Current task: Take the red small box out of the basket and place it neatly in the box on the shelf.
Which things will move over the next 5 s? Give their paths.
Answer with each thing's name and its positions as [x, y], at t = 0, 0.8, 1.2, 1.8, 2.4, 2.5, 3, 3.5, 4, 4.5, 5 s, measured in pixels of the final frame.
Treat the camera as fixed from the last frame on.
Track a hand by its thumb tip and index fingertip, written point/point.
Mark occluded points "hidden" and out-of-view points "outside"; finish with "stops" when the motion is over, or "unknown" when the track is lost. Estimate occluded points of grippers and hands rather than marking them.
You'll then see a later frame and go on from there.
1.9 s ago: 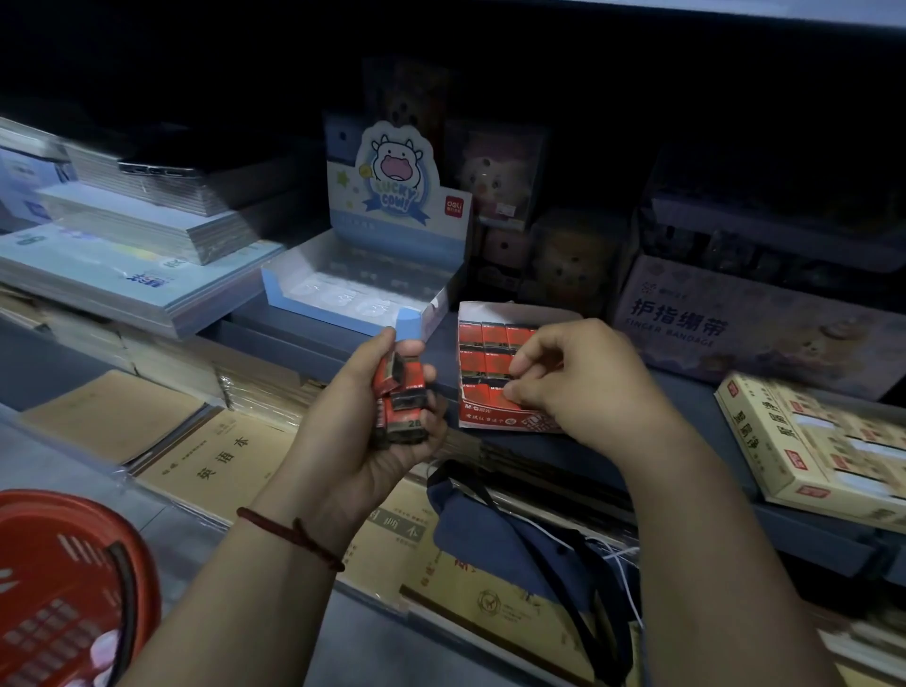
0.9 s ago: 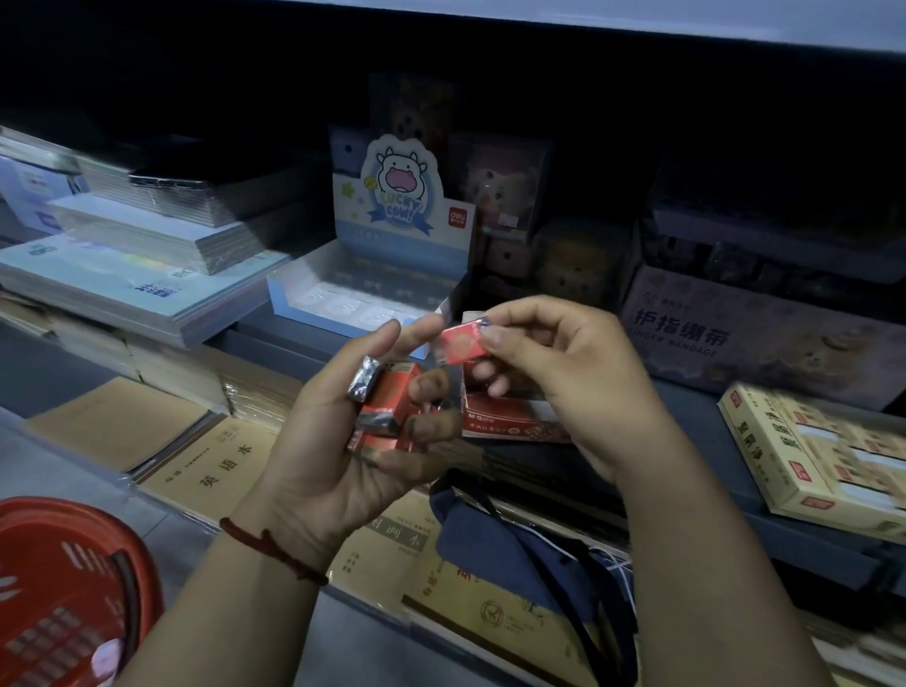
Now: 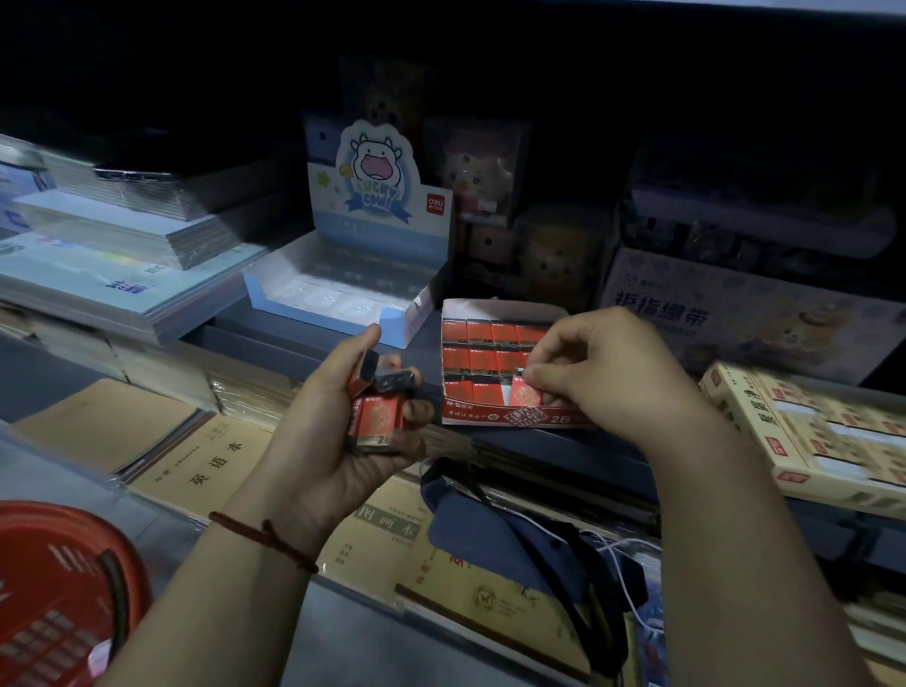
handful of small red erasers: [378, 405] [386, 411] [380, 411] [386, 415] [394, 421] [396, 422] [398, 428] [403, 427] [411, 427] [399, 416] [380, 404]
small red boxed eraser: [395, 380] [402, 371] [451, 343] [556, 378] [546, 395] [546, 395] [546, 395] [546, 395] [546, 395] [546, 395] hidden
small red boxed eraser: hidden hidden [372, 374] [384, 375] [411, 348] [412, 343] [440, 355] [461, 363] [579, 380] [577, 395] hidden
left hand: [392, 327]/[402, 362] [388, 317]/[443, 357] [392, 325]/[406, 368] [392, 352]/[423, 363] [423, 348]/[463, 357] [425, 347]/[447, 349] [431, 371]/[439, 386] [440, 363]/[457, 370] [446, 366]/[450, 382] [420, 350]/[445, 353] [391, 338]/[421, 333]
right hand: [524, 371]/[529, 374] [397, 373]/[399, 362] [468, 319]/[450, 316] [558, 353]/[556, 354] [541, 370]/[551, 378] [540, 372]/[550, 379] [460, 333]/[461, 324] [474, 368]/[453, 333] [580, 372]/[576, 360] [575, 389]/[573, 383] [390, 416]/[376, 348]

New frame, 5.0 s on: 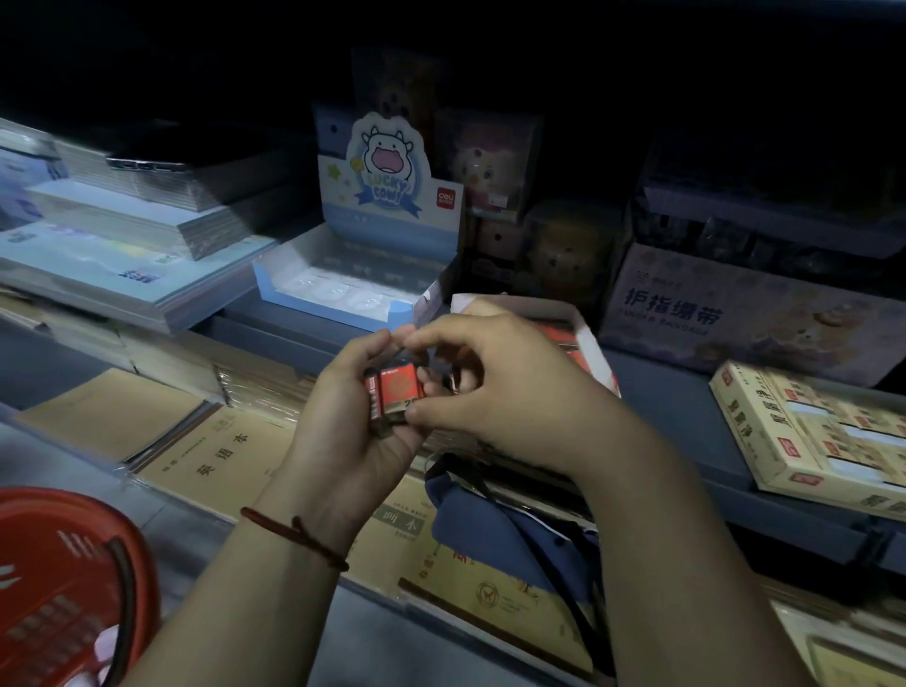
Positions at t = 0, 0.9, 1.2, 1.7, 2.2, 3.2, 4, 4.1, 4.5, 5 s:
handful of small red erasers: [388, 397] [388, 384] [391, 381] [379, 373] [377, 376] [376, 380] [379, 379] [377, 377] [371, 378] [342, 389]
small red boxed eraser: [401, 388] [473, 333] [461, 319] stops
small red boxed eraser: hidden hidden hidden hidden [394, 359] [490, 301] [488, 319] [488, 319] hidden hidden
small red boxed eraser: hidden hidden hidden hidden hidden [384, 374] [385, 373] [384, 371] [382, 370] [399, 327]
left hand: [400, 331]/[430, 327] [410, 334]/[405, 342] [414, 331]/[410, 342] [392, 323]/[404, 322] [373, 308]/[407, 310] [388, 336]/[407, 318] [391, 329]/[407, 323] [392, 328]/[406, 323] [367, 319]/[394, 319] [351, 323]/[386, 331]
right hand: [399, 408]/[386, 340] [464, 347]/[477, 320] [463, 325]/[461, 304] [462, 311]/[452, 285] [400, 382]/[394, 344] [473, 321]/[494, 290] [488, 320]/[497, 319] [489, 320]/[497, 317] [407, 337]/[406, 315] [396, 355]/[394, 304]

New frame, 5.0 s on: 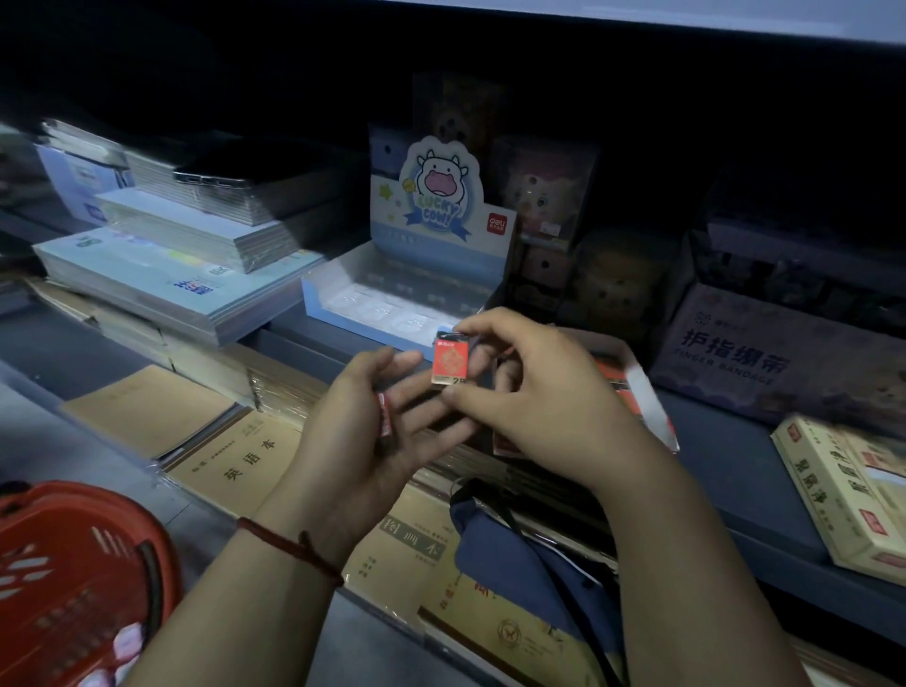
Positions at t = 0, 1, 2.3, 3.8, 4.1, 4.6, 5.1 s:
red eraser display box: [595, 390] [595, 390] [595, 390] [563, 391] [555, 382] [553, 366] [553, 366]
small red boxed eraser: [450, 358] [525, 348] hidden [563, 350] [563, 350] hidden hidden
small red boxed eraser: [385, 416] [435, 378] [488, 359] [586, 358] [588, 356] hidden hidden
left hand: [399, 349]/[433, 359] [449, 379]/[460, 346] [476, 377]/[473, 358] [533, 445]/[519, 399] [524, 427]/[507, 367] outside/[124, 532] outside
right hand: [445, 388]/[447, 334] [516, 368]/[528, 324] [496, 377]/[502, 354] [606, 364]/[596, 363] [581, 356]/[580, 322] [212, 598]/[220, 466] outside

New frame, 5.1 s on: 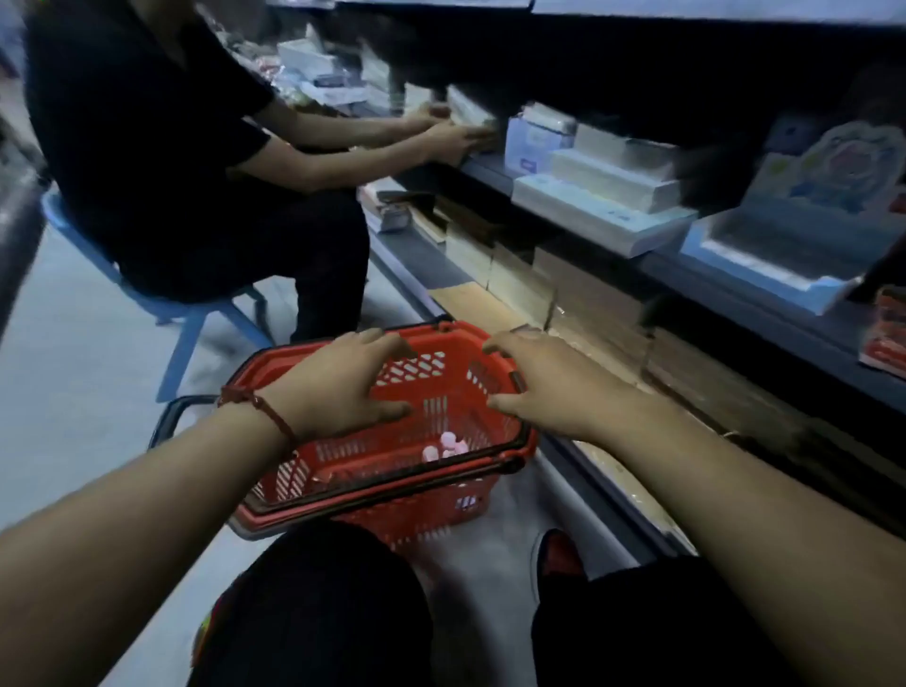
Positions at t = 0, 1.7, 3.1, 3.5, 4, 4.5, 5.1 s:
handful of small red erasers: hidden [339, 521] [340, 517] [340, 493] [354, 426] [408, 328] [588, 253]
left hand: [412, 408]/[412, 349] [356, 506]/[353, 473] [343, 525]/[341, 524] [337, 499]/[339, 491] [373, 414]/[365, 418] [410, 297]/[417, 310] [568, 215]/[577, 228]
right hand: [485, 401]/[480, 347] [379, 515]/[361, 491] [388, 528]/[384, 518] [377, 524]/[371, 525] [391, 431]/[392, 435] [427, 312]/[440, 330] [623, 247]/[625, 241]

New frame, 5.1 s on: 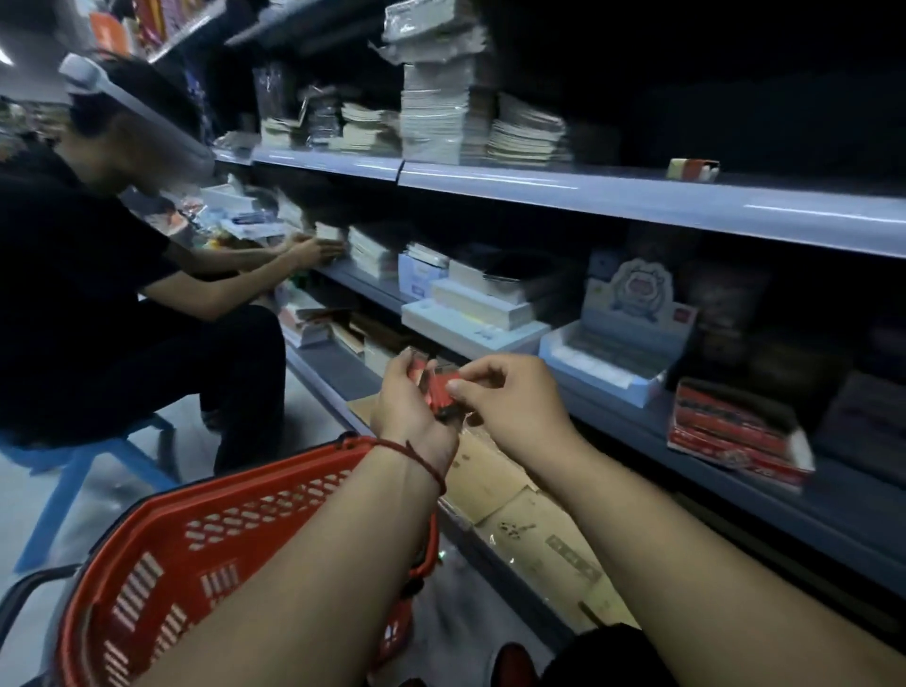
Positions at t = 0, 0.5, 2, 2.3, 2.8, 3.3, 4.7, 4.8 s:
handful of small red erasers: [433, 382] [521, 373] [636, 395] [642, 396] [642, 400] [642, 402] [650, 425] [647, 426]
small red boxed eraser: [446, 388] [550, 389] [783, 427] [770, 425] [782, 437] [779, 436] [785, 432] [785, 432]
left hand: [417, 351]/[426, 361] [528, 356]/[535, 365] [644, 370]/[642, 372] [648, 374]/[651, 377] [650, 376]/[649, 376] [650, 375]/[650, 379] [665, 399]/[662, 407] [663, 398]/[660, 406]
right hand: [449, 382]/[451, 376] [539, 393]/[556, 390] [796, 410]/[782, 405] [782, 419]/[779, 424] [790, 428]/[780, 419] [791, 440]/[783, 420] [764, 429]/[786, 421] [766, 431]/[784, 418]

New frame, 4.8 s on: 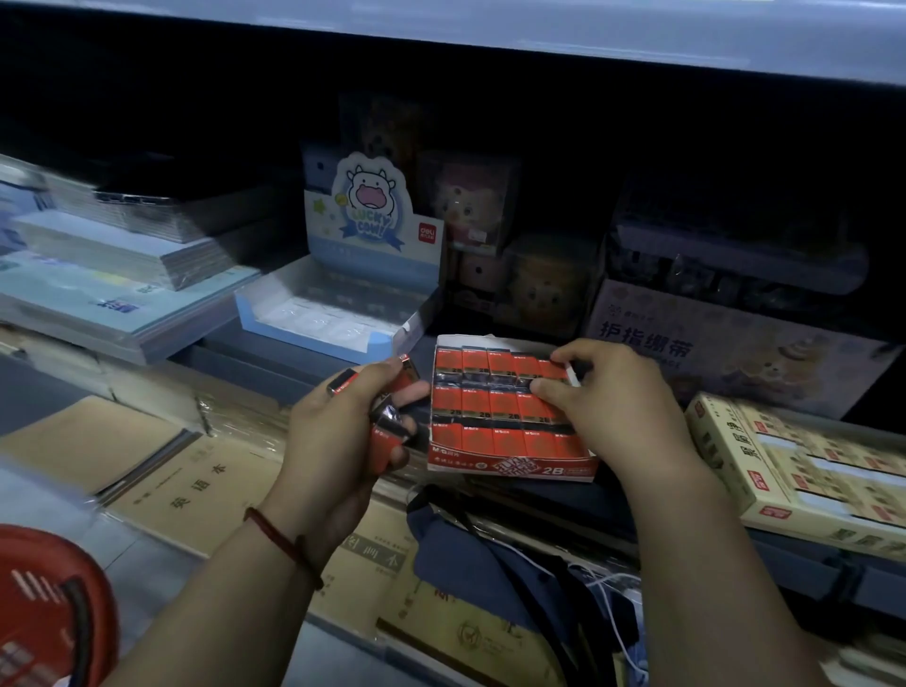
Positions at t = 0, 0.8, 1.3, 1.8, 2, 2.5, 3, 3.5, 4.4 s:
red eraser display box: [510, 408] [482, 417] stops
handful of small red erasers: [384, 415] [371, 434] [358, 426] [370, 417] [377, 439] [383, 438] [370, 428] [370, 423] [362, 432]
small red boxed eraser: hidden [439, 353] [453, 396] [447, 371] [447, 374] [446, 383] [446, 392] [446, 392] hidden
small red boxed eraser: hidden hidden hidden [384, 372] [395, 372] [412, 383] [478, 398] [474, 383] hidden
small red boxed eraser: hidden hidden hidden hidden hidden hidden hidden [387, 388] [420, 364]
left hand: [403, 363]/[406, 371] [385, 349]/[411, 374] [357, 359]/[380, 381] [384, 353]/[399, 374] [396, 355]/[417, 378] [402, 356]/[423, 381] [378, 404]/[391, 377] [396, 389]/[408, 357] [369, 348]/[404, 372]
right hand: [532, 374]/[549, 351] [455, 354]/[444, 346] [463, 392]/[475, 405] [427, 366]/[432, 345] [403, 372]/[402, 350] [428, 382]/[426, 366] [493, 395]/[495, 395] [468, 361]/[469, 352] [440, 376]/[428, 350]

